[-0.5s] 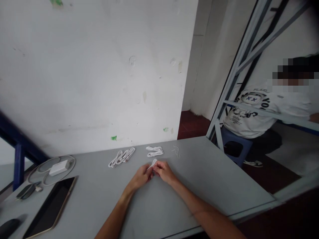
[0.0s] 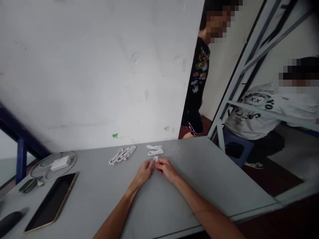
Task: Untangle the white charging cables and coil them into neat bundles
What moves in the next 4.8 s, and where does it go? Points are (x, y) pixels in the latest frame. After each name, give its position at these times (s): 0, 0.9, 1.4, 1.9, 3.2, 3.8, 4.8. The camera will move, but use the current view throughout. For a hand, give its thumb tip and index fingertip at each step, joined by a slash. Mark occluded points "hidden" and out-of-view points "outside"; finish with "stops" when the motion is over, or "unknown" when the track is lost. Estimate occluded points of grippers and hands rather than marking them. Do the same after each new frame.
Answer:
right hand: (155, 165)/(157, 168) (153, 168)/(151, 169) (156, 174)/(153, 172) (157, 162)/(158, 165) (156, 169)/(155, 168) (156, 167)/(156, 170) (156, 165)/(156, 169)

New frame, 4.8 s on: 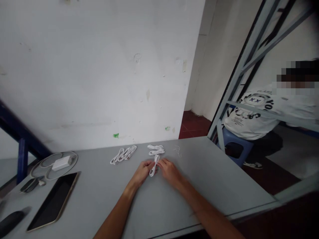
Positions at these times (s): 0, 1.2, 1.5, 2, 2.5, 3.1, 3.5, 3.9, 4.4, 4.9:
left hand: (157, 162)/(157, 169) (156, 161)/(157, 168) (157, 161)/(157, 169) (157, 161)/(157, 168) (156, 159)/(155, 164) (152, 162)/(154, 156) (150, 178)/(144, 163) (150, 178)/(144, 164) (141, 165)/(137, 158) (137, 164)/(139, 166)

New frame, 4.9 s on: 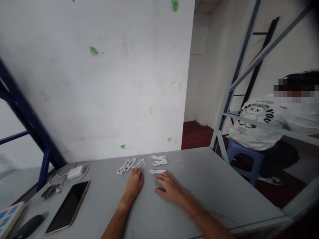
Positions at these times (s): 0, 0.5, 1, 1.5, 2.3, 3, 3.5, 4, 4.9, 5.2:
white charging cable: (158, 171) (160, 163) stops
white charging cable: (140, 165) (145, 174) (158, 186) (158, 186) (159, 181) (162, 177) (162, 176) (160, 174) stops
left hand: (142, 174)/(144, 175) (147, 179)/(145, 174) (155, 196)/(149, 175) (153, 195)/(148, 177) (157, 180)/(156, 185) (164, 173)/(160, 172) (161, 171)/(159, 175) (143, 164)/(143, 171) (146, 173)/(147, 176) (152, 169)/(150, 175)
right hand: (157, 191)/(153, 183) (157, 184)/(157, 174) (169, 195)/(168, 173) (167, 189)/(166, 174) (161, 179)/(161, 179) (164, 172)/(164, 171) (165, 171)/(166, 171) (177, 164)/(177, 163) (174, 172)/(173, 171) (167, 174)/(169, 170)

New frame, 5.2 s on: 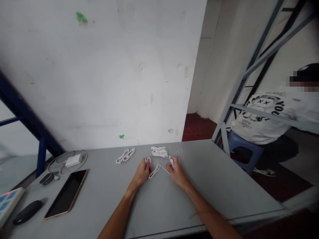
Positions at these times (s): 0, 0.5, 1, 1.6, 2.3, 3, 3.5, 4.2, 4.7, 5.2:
white charging cable: (159, 167) (159, 168) (158, 163) (159, 170) (158, 166) (158, 167) (159, 167) (163, 161) (158, 170) (159, 164)
left hand: (152, 160)/(149, 165) (150, 166)/(147, 172) (130, 157)/(131, 166) (146, 160)/(141, 168) (149, 167)/(152, 168) (150, 167)/(153, 166) (156, 171)/(154, 168) (163, 166)/(163, 169) (157, 163)/(156, 167) (161, 164)/(158, 162)
right hand: (167, 166)/(169, 162) (172, 171)/(167, 161) unknown

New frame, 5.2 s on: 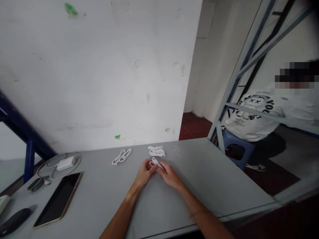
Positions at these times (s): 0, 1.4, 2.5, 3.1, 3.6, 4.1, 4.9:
white charging cable: (157, 164) (156, 164) (158, 166) (159, 167) (159, 168) (160, 173) (160, 168)
thin white twist tie: hidden hidden (171, 155) (163, 161) (160, 166) (159, 171) hidden
left hand: (158, 164)/(156, 162) (153, 167)/(152, 171) (156, 168)/(155, 171) (157, 170)/(156, 171) (159, 170)/(159, 174) (157, 168)/(157, 175) (160, 170)/(158, 171)
right hand: (157, 168)/(154, 165) (179, 157)/(179, 157) (173, 158)/(173, 159) (166, 163)/(166, 165) (160, 167)/(160, 170) (159, 170)/(158, 171) (158, 168)/(160, 170)

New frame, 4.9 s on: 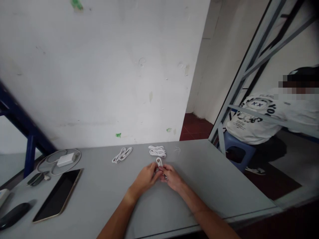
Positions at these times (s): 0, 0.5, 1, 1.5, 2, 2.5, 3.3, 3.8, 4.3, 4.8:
left hand: (161, 170)/(159, 170) (157, 163)/(156, 171) (158, 166)/(158, 173) (155, 162)/(153, 171) (157, 165)/(157, 173) (154, 170)/(158, 173) (157, 169)/(159, 174) (157, 166)/(157, 173) (161, 170)/(155, 175) (157, 166)/(158, 167)
right hand: (159, 167)/(161, 170) (159, 165)/(158, 166) (160, 167)/(158, 167) (164, 160)/(162, 164) (158, 171)/(156, 168) (164, 162)/(160, 170) (164, 164)/(161, 170) (164, 164)/(161, 164) (163, 175)/(161, 172) (163, 167)/(162, 162)

